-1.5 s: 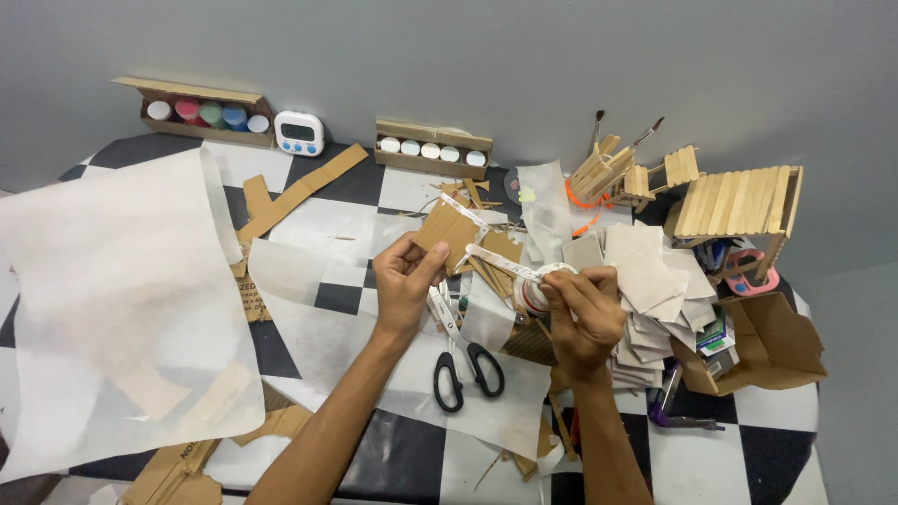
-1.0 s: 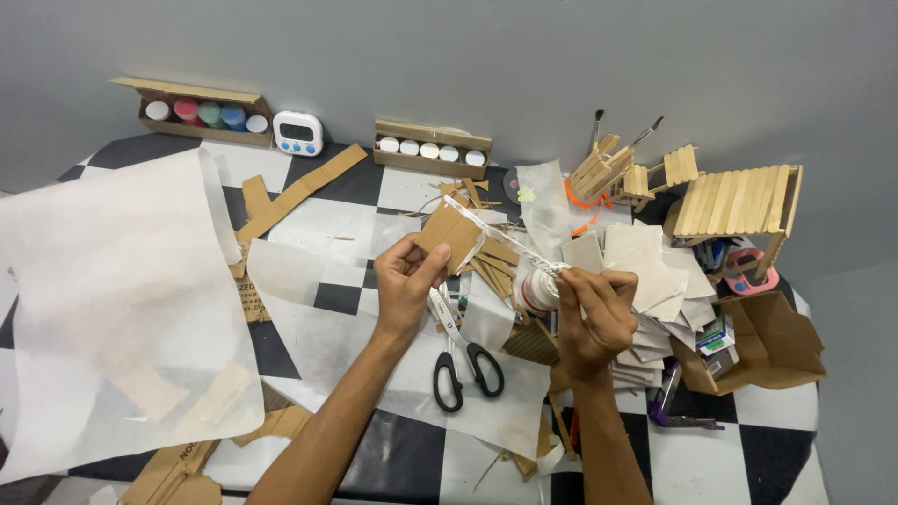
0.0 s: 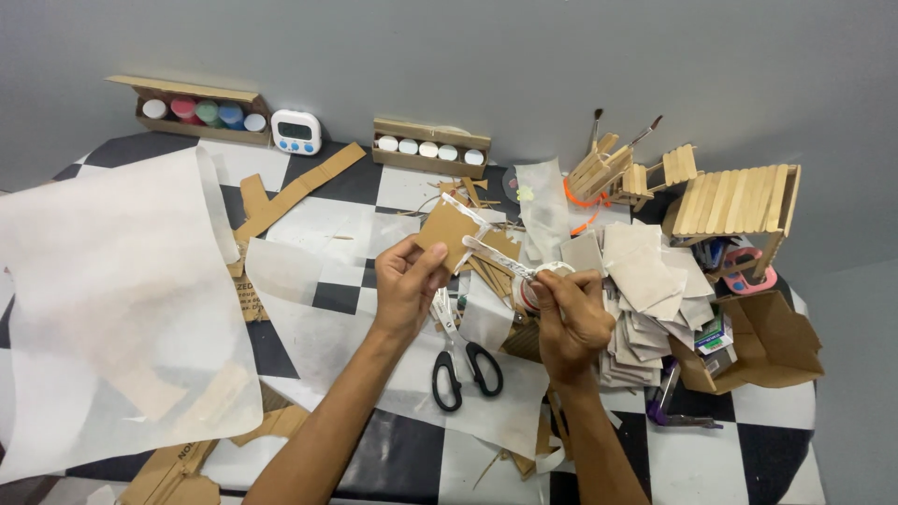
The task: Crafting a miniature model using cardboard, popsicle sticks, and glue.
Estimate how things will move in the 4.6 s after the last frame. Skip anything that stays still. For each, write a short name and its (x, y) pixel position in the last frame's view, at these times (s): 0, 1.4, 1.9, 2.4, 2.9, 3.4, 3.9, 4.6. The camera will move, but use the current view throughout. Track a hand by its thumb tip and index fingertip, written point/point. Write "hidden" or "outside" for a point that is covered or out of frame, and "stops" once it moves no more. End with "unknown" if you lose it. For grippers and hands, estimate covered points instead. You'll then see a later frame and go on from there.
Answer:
glue-coated popsicle stick: (502, 260) (531, 251) (499, 271) (494, 274) (501, 267) (517, 257) (516, 257) (485, 286)
right hand: (534, 280)/(539, 275) (565, 274)/(566, 271) (535, 286)/(537, 282) (532, 288)/(532, 285) (540, 285)/(541, 280) (552, 277)/(553, 275) (550, 277)/(552, 275) (523, 293)/(523, 293)

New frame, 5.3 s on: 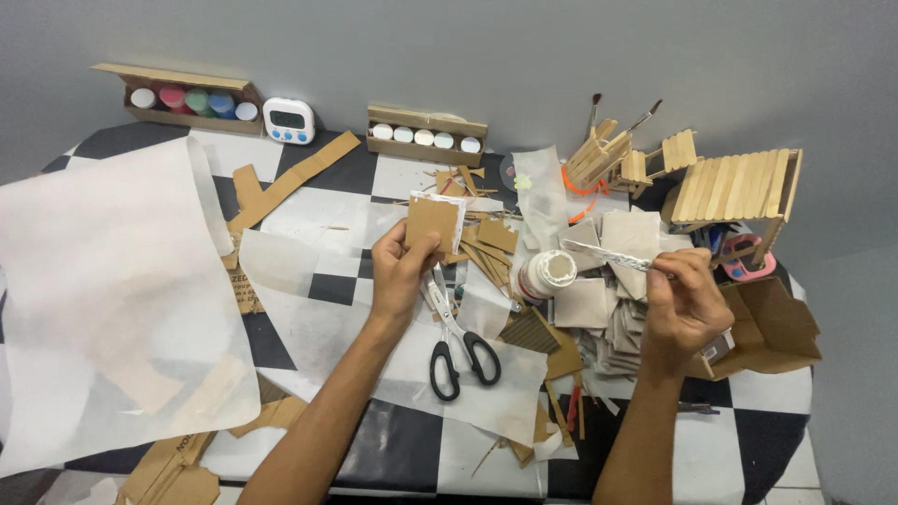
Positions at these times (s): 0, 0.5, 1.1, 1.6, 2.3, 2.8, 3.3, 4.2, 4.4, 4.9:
small brown cardboard square: (434, 223) (468, 237) (509, 248) (522, 251) (505, 235) (472, 198) (502, 232) (453, 214) stops
glue-coated popsicle stick: (610, 254) (584, 264) (566, 261) (578, 262) (632, 246) (587, 233) (606, 284) (561, 225) (529, 228) (503, 255)
left hand: (438, 231)/(435, 226) (474, 245)/(474, 236) (518, 255)/(511, 231) (530, 256)/(522, 234) (512, 241)/(508, 228) (483, 217)/(474, 206) (511, 247)/(504, 239) (455, 219)/(456, 218) (446, 214)/(447, 216) (449, 222)/(448, 239)
right hand: (650, 266)/(653, 261) (605, 268)/(601, 263) (566, 259)/(565, 263) (583, 252)/(578, 254) (691, 239)/(676, 239) (640, 247)/(630, 231) (647, 294)/(651, 286) (615, 231)/(607, 231) (572, 242)/(579, 238) (536, 267)/(542, 264)

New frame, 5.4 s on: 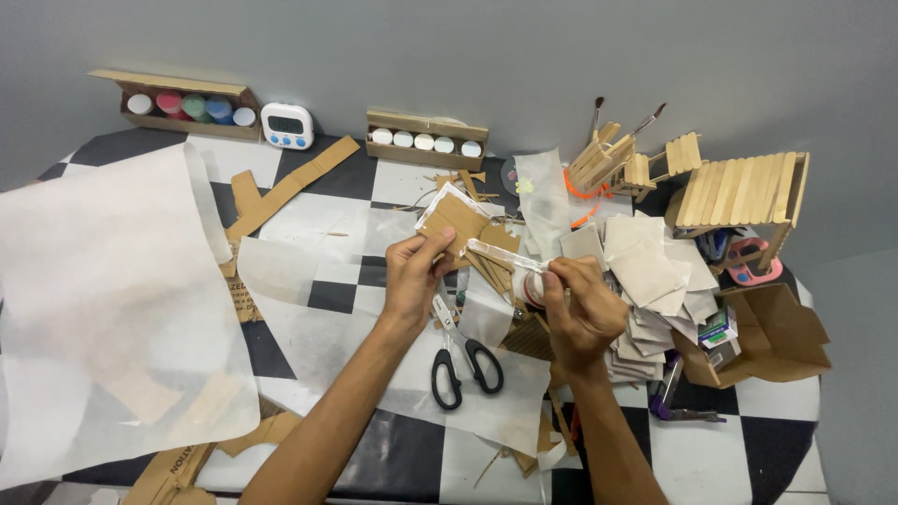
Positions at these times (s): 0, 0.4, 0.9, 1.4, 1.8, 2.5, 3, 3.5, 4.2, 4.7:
glue-coated popsicle stick: (507, 255) (499, 261) (504, 255) (504, 254) (511, 251) (501, 258) (519, 247) (511, 253) (521, 248) (522, 243)

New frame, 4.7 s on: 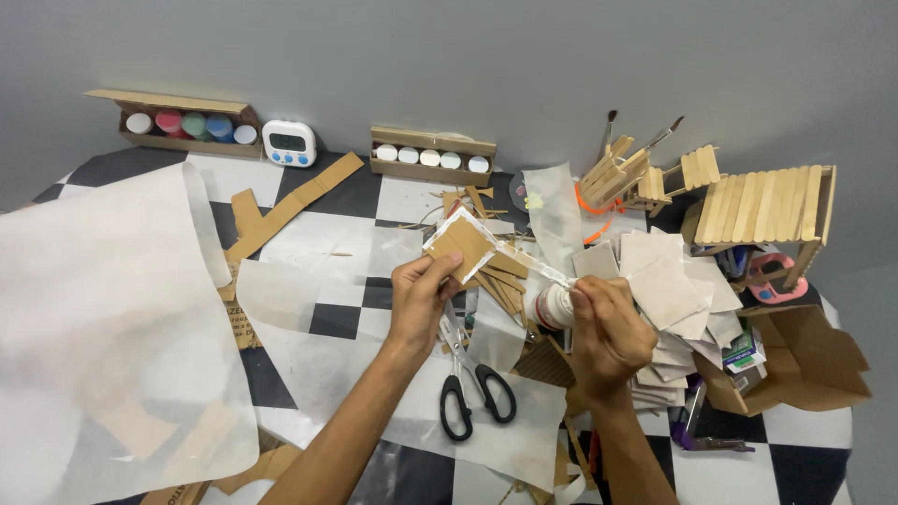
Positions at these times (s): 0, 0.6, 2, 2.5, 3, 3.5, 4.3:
small brown cardboard square: (460, 245) (461, 247) (463, 245) (457, 242) (467, 250) (457, 241) (480, 262)
glue-coated popsicle stick: (536, 265) (530, 269) (544, 270) (539, 272) (576, 276) (587, 261) (651, 301)
left hand: (461, 253)/(454, 278) (463, 255)/(454, 279) (459, 254)/(447, 283) (455, 247)/(448, 272) (468, 258)/(458, 283) (457, 254)/(453, 262) (497, 263)/(482, 263)
right hand: (575, 286)/(574, 283) (570, 285)/(570, 281) (588, 295)/(592, 286) (577, 289)/(580, 285) (628, 293)/(618, 287) (628, 288)/(628, 279) (728, 305)/(710, 308)

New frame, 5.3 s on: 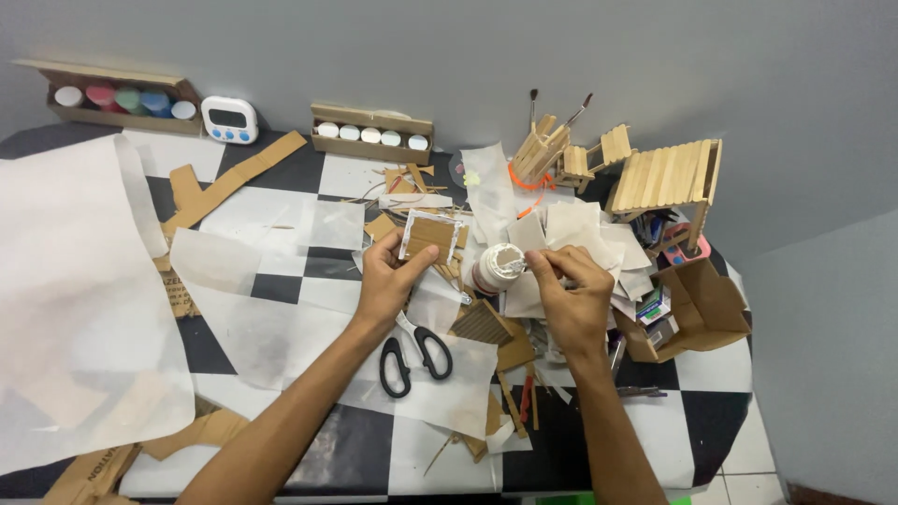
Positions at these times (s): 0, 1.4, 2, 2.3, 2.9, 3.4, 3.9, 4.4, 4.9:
small brown cardboard square: (429, 238) (419, 236) (405, 226) (396, 215) stops
glue-coated popsicle stick: (521, 260) (532, 259) (478, 257) (469, 251) (449, 263) (428, 270) (437, 267) (451, 262) (434, 260)
left hand: (439, 247)/(432, 234) (432, 244)/(425, 226) (411, 234)/(409, 221) (403, 223)/(398, 212) (398, 220)/(397, 218) stops
right hand: (528, 251)/(527, 255) (583, 259)/(576, 255) (524, 267)/(519, 258) (501, 284)/(505, 273) (487, 291)/(486, 280) (467, 290)/(457, 290) (474, 288)/(464, 290) (486, 291)/(489, 283) (465, 288)/(464, 280)

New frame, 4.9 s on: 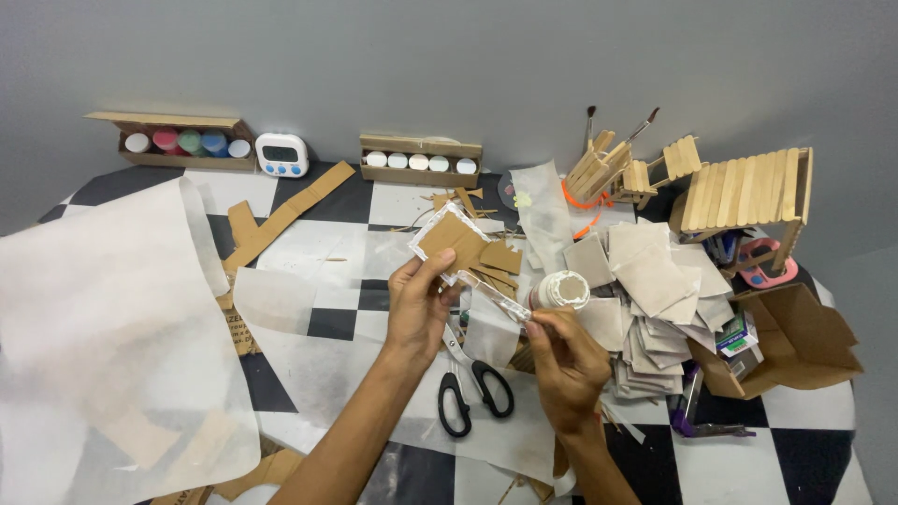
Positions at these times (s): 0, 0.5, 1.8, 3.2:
glue-coated popsicle stick: (495, 296) (508, 293) (619, 300) (629, 276)
right hand: (529, 325)/(529, 317) (547, 323)/(544, 319) (680, 300)/(672, 302) (689, 260)/(674, 277)

